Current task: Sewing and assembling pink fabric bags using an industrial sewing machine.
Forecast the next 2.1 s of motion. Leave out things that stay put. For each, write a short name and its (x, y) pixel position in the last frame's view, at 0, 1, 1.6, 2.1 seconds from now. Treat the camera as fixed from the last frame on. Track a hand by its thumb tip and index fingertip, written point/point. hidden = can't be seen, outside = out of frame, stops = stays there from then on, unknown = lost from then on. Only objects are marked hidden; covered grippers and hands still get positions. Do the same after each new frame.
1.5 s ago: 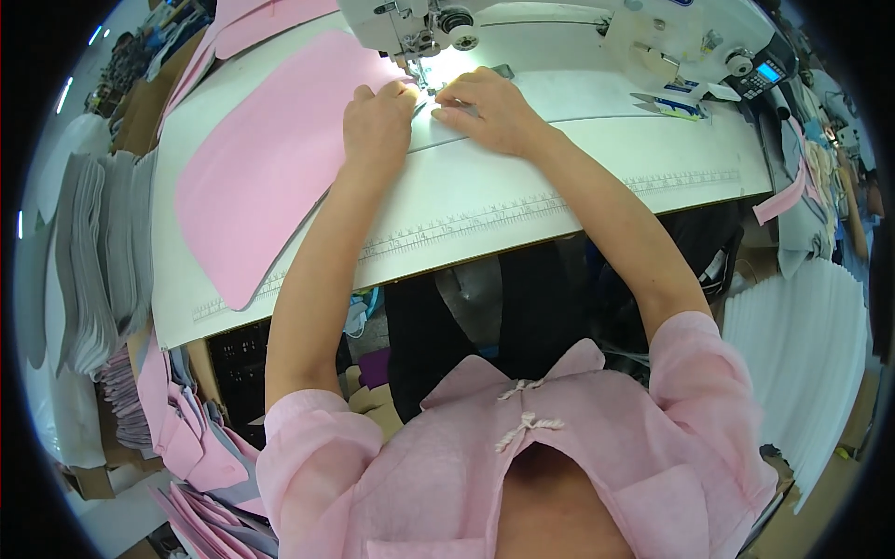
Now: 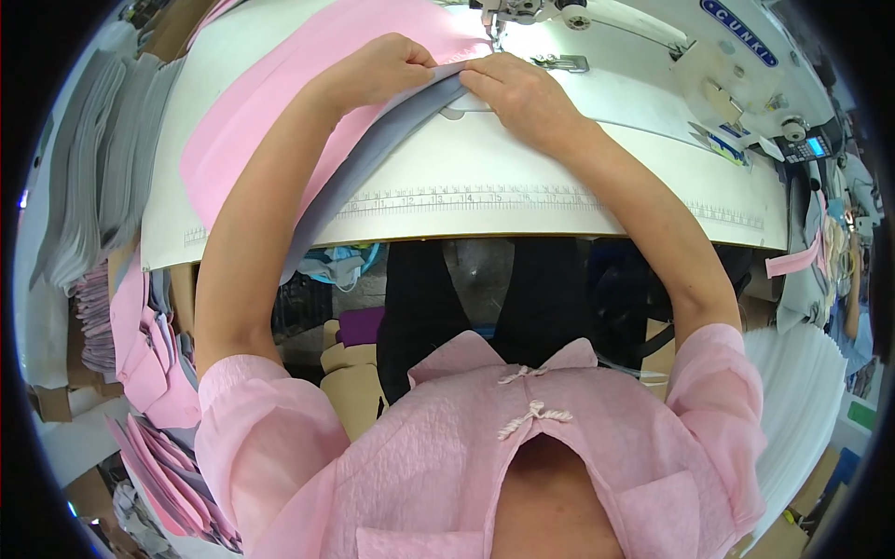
pink fabric bag panel with gray lining: (315, 126) (336, 134) (351, 127) (346, 128)
left hand: (431, 75)/(430, 81) (312, 19)/(312, 8) (314, 14)/(303, 24) (309, 23)/(297, 28)
right hand: (484, 87)/(465, 73) (482, 85)/(473, 80) (493, 92)/(484, 82) (487, 99)/(479, 87)

